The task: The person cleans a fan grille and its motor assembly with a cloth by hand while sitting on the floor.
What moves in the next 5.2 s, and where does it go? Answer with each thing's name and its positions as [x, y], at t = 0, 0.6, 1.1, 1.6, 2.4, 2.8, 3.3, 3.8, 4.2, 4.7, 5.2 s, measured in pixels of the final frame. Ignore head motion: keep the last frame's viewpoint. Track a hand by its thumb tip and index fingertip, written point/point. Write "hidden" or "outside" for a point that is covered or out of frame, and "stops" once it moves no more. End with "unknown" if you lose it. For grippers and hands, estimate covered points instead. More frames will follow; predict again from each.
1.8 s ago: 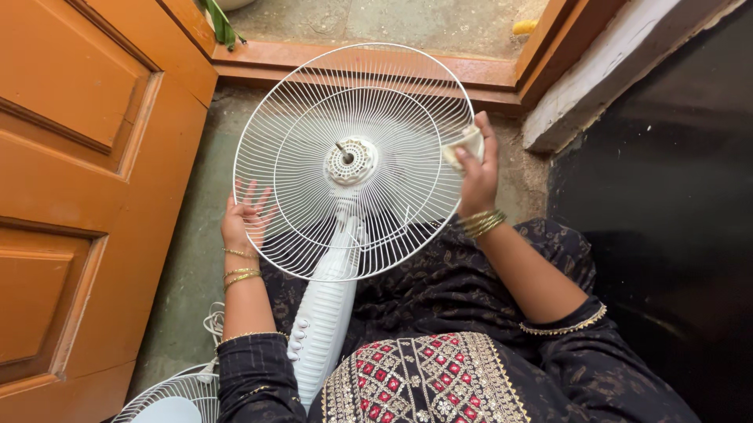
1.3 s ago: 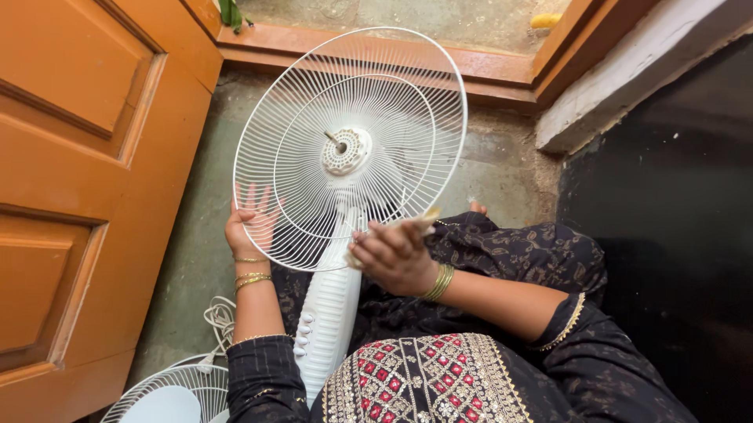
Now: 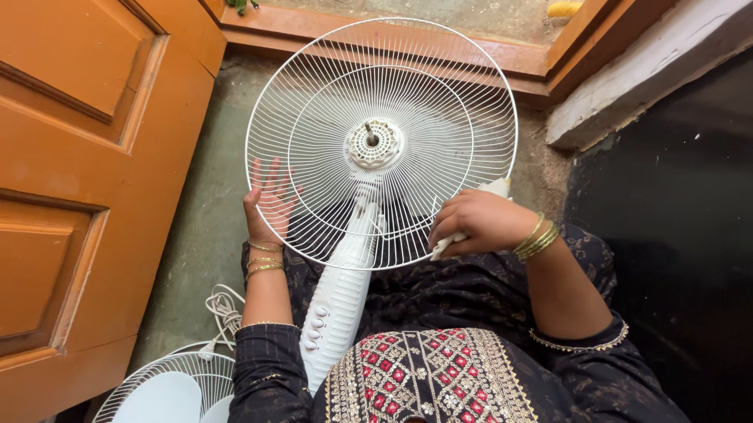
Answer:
white table fan body with rear wire grille: [373, 146] [374, 149] [377, 149] [376, 150] [379, 151] [379, 151] [383, 153] [386, 153] [389, 156] [386, 166] [386, 166]
small off-white cloth: [468, 220] [481, 215] [481, 216] [480, 218] [474, 230] [471, 231] [469, 230] [458, 204] [461, 176] [486, 164] [479, 181]
left hand: [257, 188]/[258, 157] [260, 190]/[259, 159] [261, 190]/[262, 157] [260, 191]/[269, 158] [261, 191]/[274, 159] [261, 190]/[275, 159] [263, 187]/[277, 158] [261, 184]/[278, 156] [268, 185]/[264, 160] [436, 245]/[408, 183] [522, 271]/[520, 248]
right hand: [444, 261]/[436, 249] [463, 250]/[460, 240] [466, 253]/[460, 241] [465, 253]/[464, 243] [456, 251]/[462, 244] [452, 248]/[462, 239] [446, 242]/[458, 234] [442, 210]/[448, 209] [443, 176]/[454, 177] [470, 158]/[473, 152] [463, 176]/[471, 173]

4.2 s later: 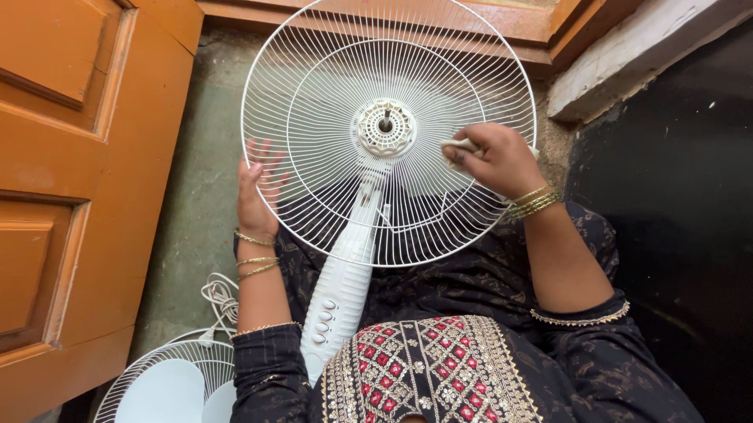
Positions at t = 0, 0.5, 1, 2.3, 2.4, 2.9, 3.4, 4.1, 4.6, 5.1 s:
white table fan body with rear wire grille: [385, 132] [384, 143] [384, 143] [384, 143] [384, 143] [393, 145] [392, 142] [395, 143] [391, 139] [390, 132]
small off-white cloth: [464, 152] [493, 137] [487, 156] [474, 164] [468, 164] [444, 175] [427, 197] [363, 182] [366, 173] [368, 174]
left hand: [259, 166]/[253, 139] [441, 225]/[409, 160] [528, 249]/[524, 225] [353, 206]/[369, 180] [249, 169]/[246, 147] [235, 164]/[234, 134] [240, 175]/[279, 131] [241, 175]/[281, 130] [238, 175]/[278, 130] [243, 184]/[268, 146]
right hand: [444, 152]/[456, 153] [476, 132]/[479, 125] [471, 151]/[479, 147] [466, 141]/[466, 143] [457, 146]/[457, 147] [430, 169]/[435, 165] [404, 192]/[422, 183] [364, 201]/[361, 172] [363, 187]/[366, 163] [366, 190]/[367, 168]

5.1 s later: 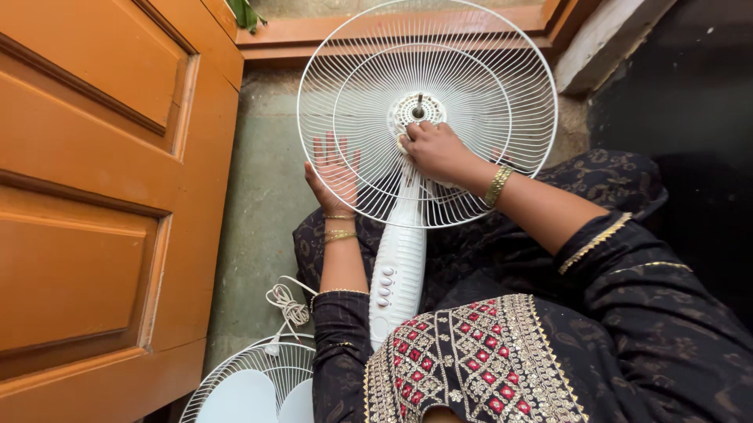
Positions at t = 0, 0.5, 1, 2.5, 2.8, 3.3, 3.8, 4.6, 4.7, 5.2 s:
white table fan body with rear wire grille: [418, 115] [419, 115] [420, 112] [415, 101] [422, 99] [426, 105] stops
small off-white cloth: [407, 143] [410, 141] [410, 137] [404, 159] [409, 172] [403, 167] [410, 148] [421, 132] [415, 140] [421, 131]
left hand: [306, 163]/[319, 135] [313, 173]/[327, 146] [333, 159]/[340, 144] [326, 157]/[321, 123] [333, 158]/[330, 120] [339, 169]/[354, 123] [338, 169]/[357, 123] [336, 170]/[383, 139] stops
right hand: [408, 157]/[405, 140] [407, 152]/[407, 139] [410, 164]/[408, 138] [411, 172]/[387, 153] [416, 180]/[383, 173] [416, 176]/[392, 160] [404, 153]/[405, 146] [414, 139]/[414, 136] [408, 148]/[409, 147] [415, 140]/[415, 135]

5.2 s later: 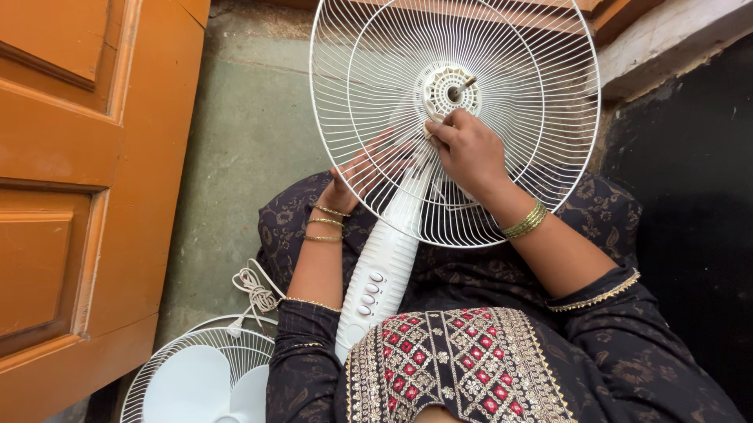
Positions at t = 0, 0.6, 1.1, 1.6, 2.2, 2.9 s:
small off-white cloth: [435, 129] [436, 128] [432, 134] [414, 153] [409, 170] [428, 151]
right hand: [426, 139]/[427, 131] [431, 138]/[431, 127] [426, 142]/[427, 133] [411, 160]/[409, 152] [410, 173]/[408, 166] [424, 152]/[436, 153]

